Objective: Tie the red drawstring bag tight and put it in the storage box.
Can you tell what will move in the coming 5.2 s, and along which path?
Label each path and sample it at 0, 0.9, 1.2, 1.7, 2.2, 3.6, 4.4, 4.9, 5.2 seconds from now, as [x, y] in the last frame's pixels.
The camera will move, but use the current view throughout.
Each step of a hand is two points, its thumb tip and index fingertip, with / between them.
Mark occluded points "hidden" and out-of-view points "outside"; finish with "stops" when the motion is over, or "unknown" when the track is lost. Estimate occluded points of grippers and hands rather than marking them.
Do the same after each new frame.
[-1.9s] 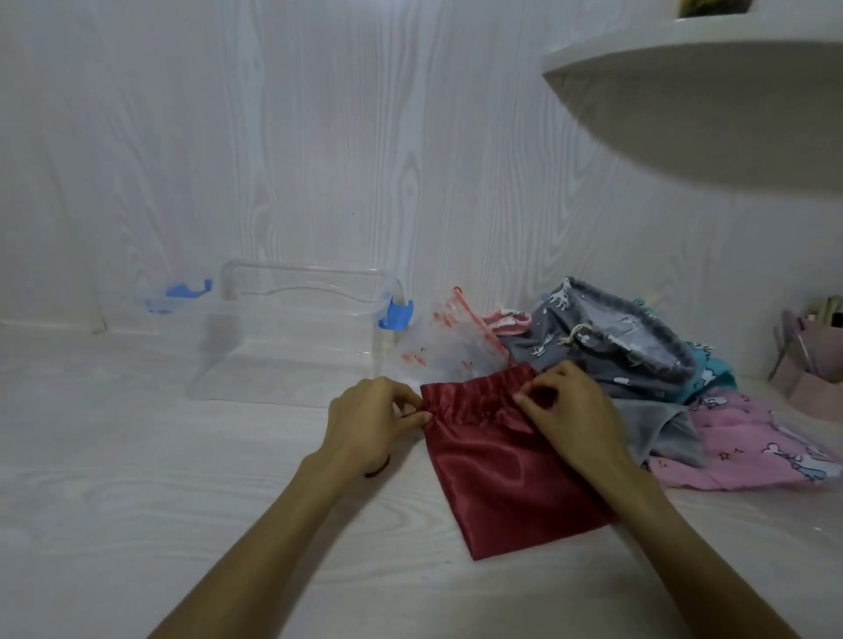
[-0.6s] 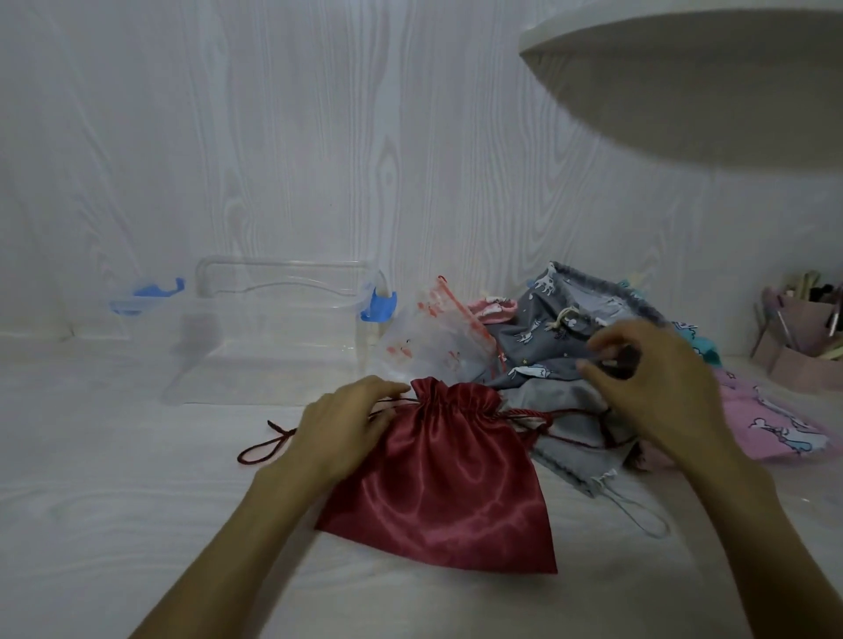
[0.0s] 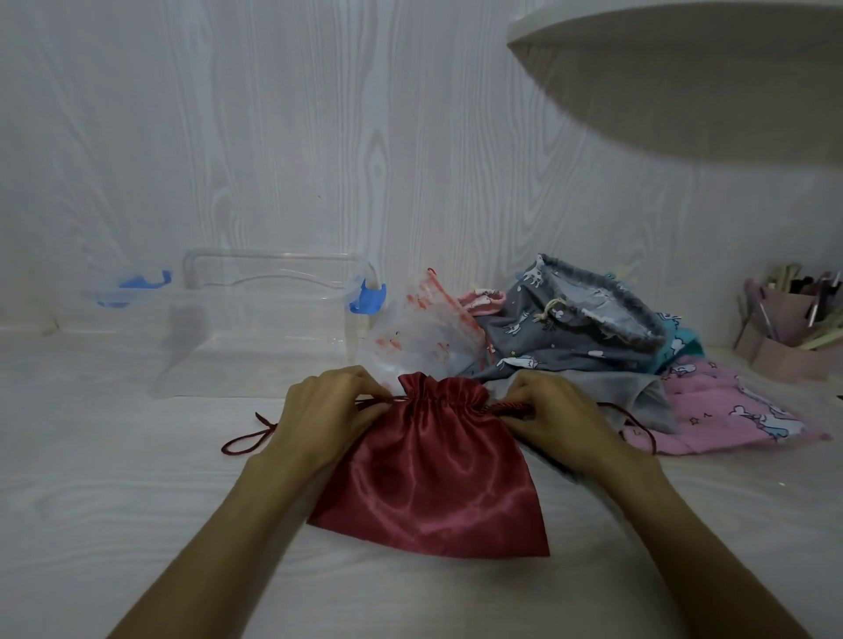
red satin drawstring bag: [437, 474] [438, 459] [437, 442] [443, 439] [414, 491] [420, 459] [427, 483] [449, 485] [458, 489]
left hand: [393, 399]/[394, 392] [365, 369]/[363, 372] [332, 363]/[328, 375] [366, 382]/[360, 340] [389, 362]/[393, 401] [387, 350]/[403, 352] [429, 396]/[434, 429] [441, 397]/[465, 434] [443, 402]/[468, 411]
right hand: [485, 417]/[489, 414] [522, 394]/[519, 389] [533, 391]/[536, 395] [495, 352]/[494, 335] [450, 458]/[433, 453] [408, 371]/[426, 369] [461, 404]/[490, 439] [254, 334]/[286, 388] [401, 374]/[458, 408]

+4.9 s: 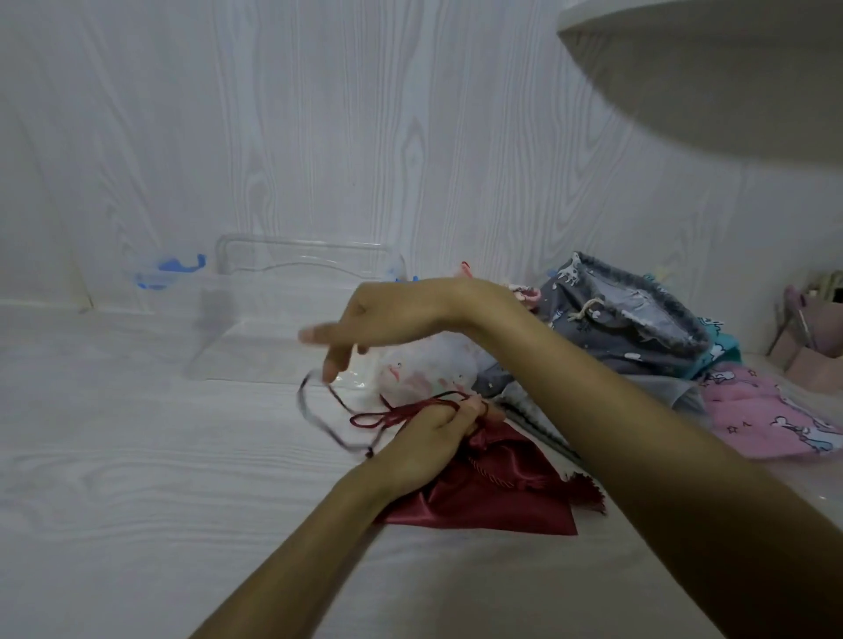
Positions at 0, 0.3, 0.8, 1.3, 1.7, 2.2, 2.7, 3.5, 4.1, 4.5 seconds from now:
red satin drawstring bag: [487, 481] [490, 484] [487, 481] [466, 483] [466, 476] [485, 498] [465, 499] [483, 494] [472, 463] [472, 446]
left hand: [479, 393]/[500, 431] [479, 398]/[503, 408] [471, 388]/[487, 427] [479, 407]/[489, 421] [476, 407]/[481, 389] [465, 404]/[467, 384] [459, 376]/[449, 383] [480, 391]/[475, 395] [448, 376]/[446, 386] [408, 338]/[438, 349]
right hand: [303, 323]/[330, 378] [438, 369]/[493, 405] [448, 314]/[454, 322] [491, 425]/[491, 416] [527, 341]/[505, 406] [477, 407]/[482, 398] [469, 377]/[462, 403] [549, 354]/[545, 350] [557, 348]/[563, 354] [576, 293]/[582, 328]

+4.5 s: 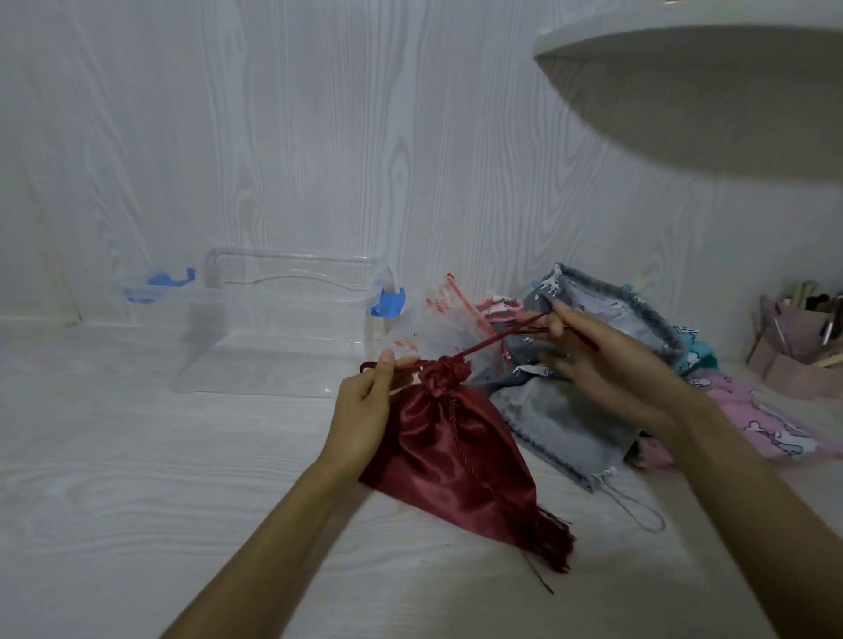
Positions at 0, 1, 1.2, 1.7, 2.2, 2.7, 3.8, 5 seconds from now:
red satin drawstring bag: [454, 455] [479, 488] [483, 496] [486, 507] [476, 503] [454, 504] [453, 441] [451, 441]
left hand: [392, 349]/[423, 359] [466, 435]/[476, 408] [463, 408]/[489, 407] [466, 401]/[490, 432] [442, 381]/[474, 412] [423, 366]/[454, 400] [444, 355]/[443, 339] [407, 364]/[385, 388]
right hand: [552, 303]/[558, 337] [457, 308]/[481, 351] [350, 336]/[376, 362] [459, 411]/[427, 400] [464, 392]/[467, 403] [461, 362]/[469, 393] [445, 355]/[446, 354] [465, 356]/[467, 363]

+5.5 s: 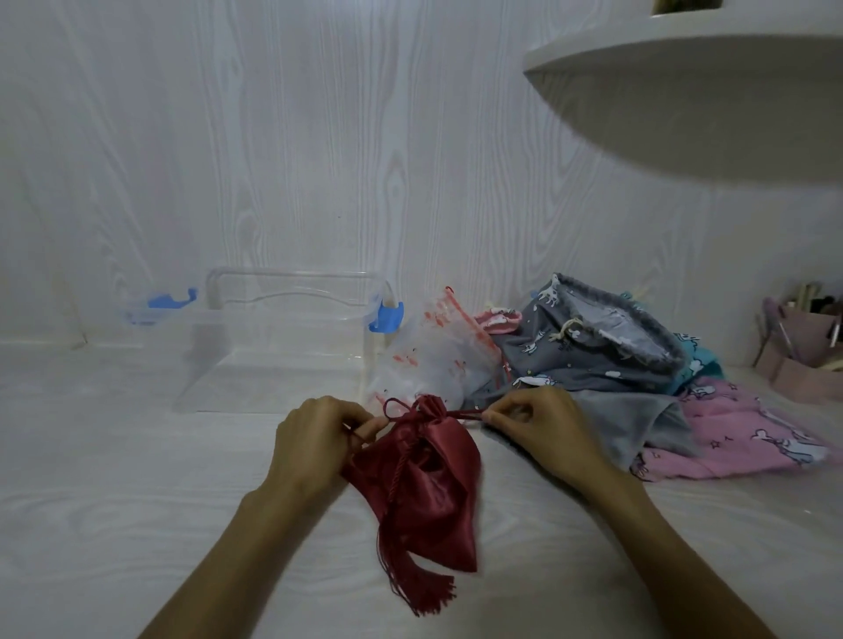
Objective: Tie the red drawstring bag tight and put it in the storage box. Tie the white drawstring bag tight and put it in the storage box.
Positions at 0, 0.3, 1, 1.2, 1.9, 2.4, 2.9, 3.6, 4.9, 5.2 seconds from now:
red satin drawstring bag: [424, 485] [437, 498] [370, 274] [322, 225] [301, 369] stops
translucent white bag with red drawstring: [437, 353] [437, 353] [437, 353] [437, 353] [423, 358] [445, 364] [428, 405] [437, 411] [461, 374] [487, 315]
left hand: [388, 413]/[379, 425] [331, 454]/[363, 384] [335, 275]/[344, 253] [301, 226]/[290, 220] [335, 263]/[346, 266] [424, 417]/[436, 391] [416, 376]/[408, 387] [399, 367]/[410, 404] [460, 287]/[455, 313] [441, 279]/[442, 321]
right hand: [483, 415]/[482, 422] [508, 514]/[467, 388] [399, 282]/[384, 234] [345, 236]/[341, 198] [450, 287]/[445, 280] [471, 387]/[468, 385] [447, 444]/[438, 433] [483, 414]/[497, 413] [507, 364]/[519, 368] [513, 340]/[538, 371]

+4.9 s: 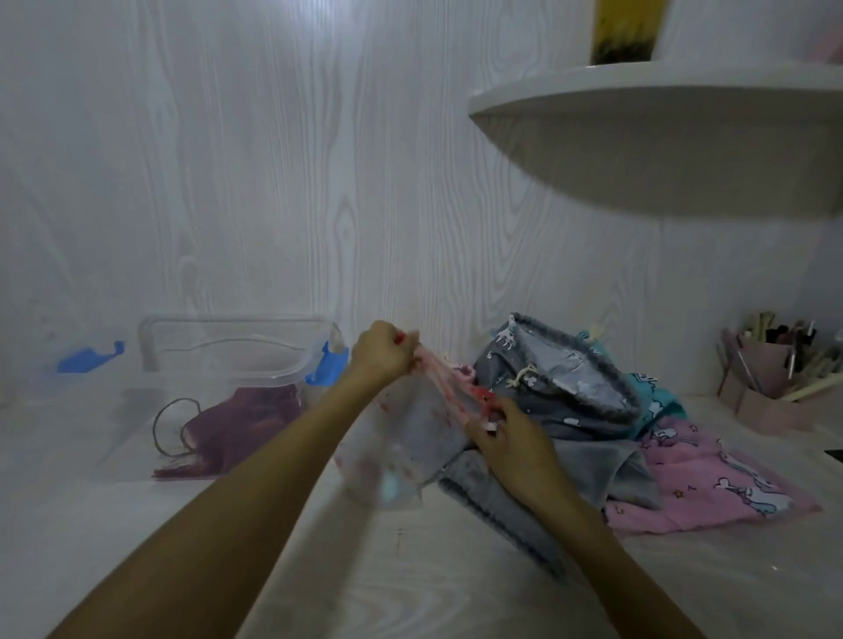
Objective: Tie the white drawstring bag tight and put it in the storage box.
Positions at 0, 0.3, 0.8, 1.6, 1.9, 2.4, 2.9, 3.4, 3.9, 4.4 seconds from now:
translucent white bag with red drawstring: [408, 432] [431, 374] [421, 410] [400, 458] [400, 439] [369, 451] [363, 444] [361, 446] [378, 456] [357, 518]
left hand: [416, 329]/[412, 356] [388, 329]/[391, 371] [257, 434]/[273, 467] [401, 474]/[403, 455] [388, 450]/[391, 422] [375, 500]/[358, 510] [400, 510]/[370, 491] [346, 469]/[361, 490] [356, 471]/[348, 526] [402, 416]/[367, 465]
right hand: [462, 414]/[477, 415] [466, 390]/[493, 423] [539, 417]/[534, 451] [441, 515]/[428, 474] [424, 491]/[442, 464] [419, 446]/[415, 479] [406, 438]/[403, 475] [419, 418]/[399, 452] [459, 409]/[442, 445] [364, 519]/[367, 524]

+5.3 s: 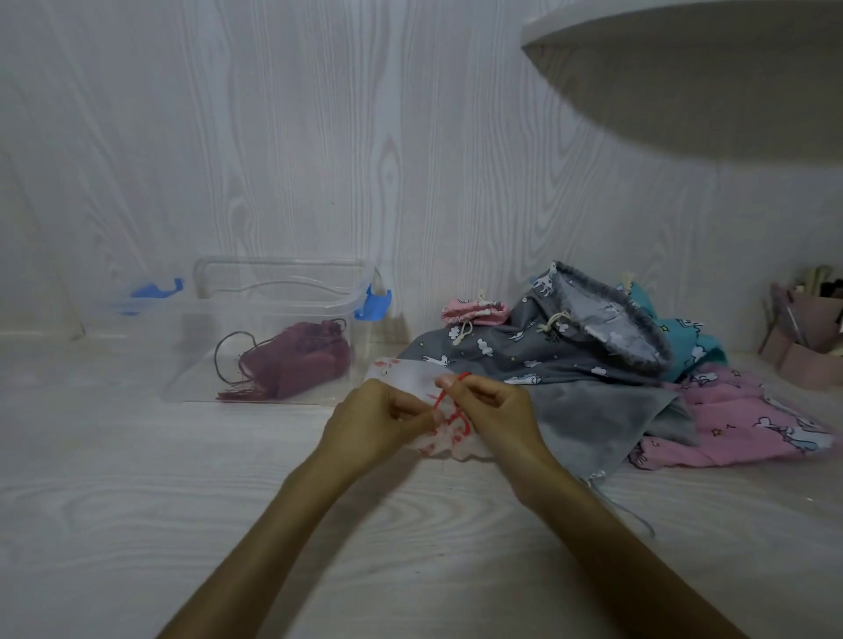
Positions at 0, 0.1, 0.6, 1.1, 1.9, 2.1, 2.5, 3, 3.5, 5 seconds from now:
left hand: [443, 414]/[444, 423] [448, 399]/[451, 395] [421, 390]/[429, 403] [418, 394]/[433, 410] [435, 428]/[450, 452] [437, 423]/[450, 447] [434, 418]/[444, 443] [440, 441]/[447, 431] [432, 448]/[441, 440] [421, 414]/[434, 408]
right hand: [440, 379]/[437, 395] [444, 378]/[440, 390] [419, 421]/[455, 459] [421, 432]/[446, 459] [407, 381]/[395, 368] [458, 448]/[441, 427] [456, 415]/[461, 426] [461, 403]/[446, 401] [439, 443]/[425, 437] [446, 438]/[427, 424]

